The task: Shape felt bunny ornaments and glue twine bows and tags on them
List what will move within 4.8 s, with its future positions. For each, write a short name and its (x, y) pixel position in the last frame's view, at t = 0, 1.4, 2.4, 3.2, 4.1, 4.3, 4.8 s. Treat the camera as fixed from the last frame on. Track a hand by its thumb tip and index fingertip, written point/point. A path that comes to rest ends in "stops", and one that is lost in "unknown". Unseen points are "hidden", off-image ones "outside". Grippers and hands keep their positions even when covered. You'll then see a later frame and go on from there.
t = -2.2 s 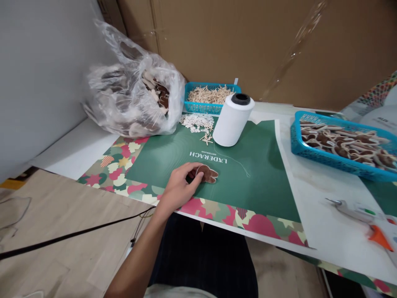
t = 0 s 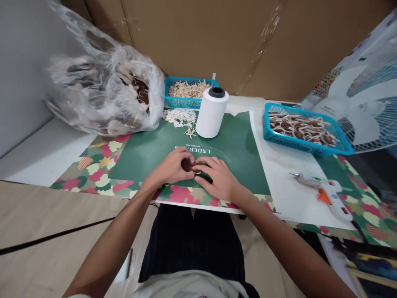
brown felt bunny with white edging: (190, 166) (188, 167) (186, 170) (180, 172) (208, 173) stops
left hand: (194, 173)/(193, 166) (192, 172)/(191, 170) (191, 177)/(189, 172) (185, 178)/(183, 174) (214, 182)/(212, 177) stops
right hand: (196, 177)/(192, 170) (216, 158)/(220, 158) (214, 156)/(211, 152) (207, 145)/(208, 147) (223, 195)/(222, 203) (218, 202)/(219, 211) (226, 189)/(224, 197)

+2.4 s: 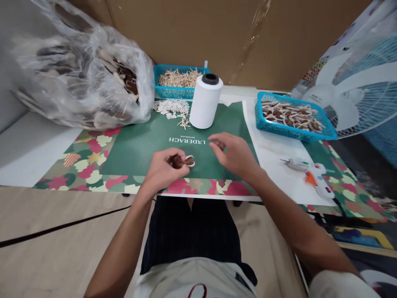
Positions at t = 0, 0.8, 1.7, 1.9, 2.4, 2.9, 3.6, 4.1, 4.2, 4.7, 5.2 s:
brown felt bunny with white edging: (181, 161) (174, 164) (203, 163) (204, 164) (202, 164) (203, 162) (202, 165) (199, 161) (198, 162) (201, 157) (199, 156)
white thread strand: hidden hidden (206, 149) (206, 147) (204, 145) (200, 142) (201, 141) (199, 141) (199, 141) (198, 139) (197, 138)
left hand: (186, 168)/(184, 164) (180, 170)/(178, 166) (209, 171)/(207, 167) (211, 172)/(208, 166) (210, 171)/(207, 166) (210, 170)/(205, 162) (212, 171)/(207, 164) (209, 166)/(203, 160) (210, 166)/(203, 160) (208, 158)/(200, 154) (205, 158)/(196, 152)
right hand: (208, 146)/(205, 143) (201, 136)/(202, 138) (218, 184)/(218, 192) (214, 190)/(215, 199) (221, 176)/(220, 184) (210, 162)/(209, 168) (208, 153)/(210, 159) (209, 161)/(205, 156) (207, 158)/(205, 159) (222, 147)/(220, 156) (200, 163)/(199, 170)

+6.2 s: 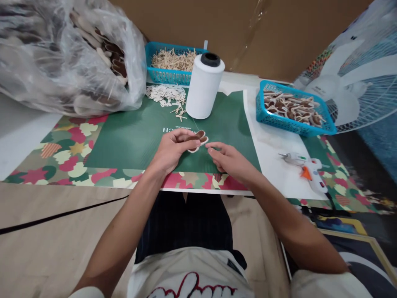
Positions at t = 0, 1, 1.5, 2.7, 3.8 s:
brown felt bunny with white edging: (195, 141) (194, 131) (194, 137) (192, 136) (190, 137)
left hand: (203, 144)/(195, 137) (202, 135)/(195, 130) (201, 141)/(197, 136) (199, 137)/(196, 133) (197, 138)/(193, 135)
right hand: (206, 149)/(205, 151) (201, 142)/(205, 150) (201, 126)/(201, 132) (200, 144)/(198, 150) (202, 112)/(201, 126)

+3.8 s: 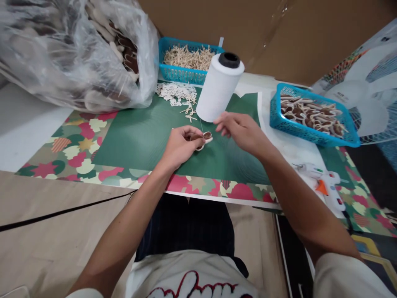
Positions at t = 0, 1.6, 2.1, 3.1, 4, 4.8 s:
brown felt bunny with white edging: (200, 139) (190, 120) (191, 144) (211, 199) (212, 225) (213, 245)
left hand: (207, 141)/(203, 137) (192, 115)/(189, 115) (204, 145)/(189, 140) (211, 188)/(206, 212) (216, 223)/(211, 234) (214, 245)/(212, 235)
right hand: (215, 114)/(212, 128) (210, 101)/(208, 124) (223, 153)/(219, 139) (222, 182)/(212, 197) (223, 203)/(210, 211) (222, 241)/(211, 237)

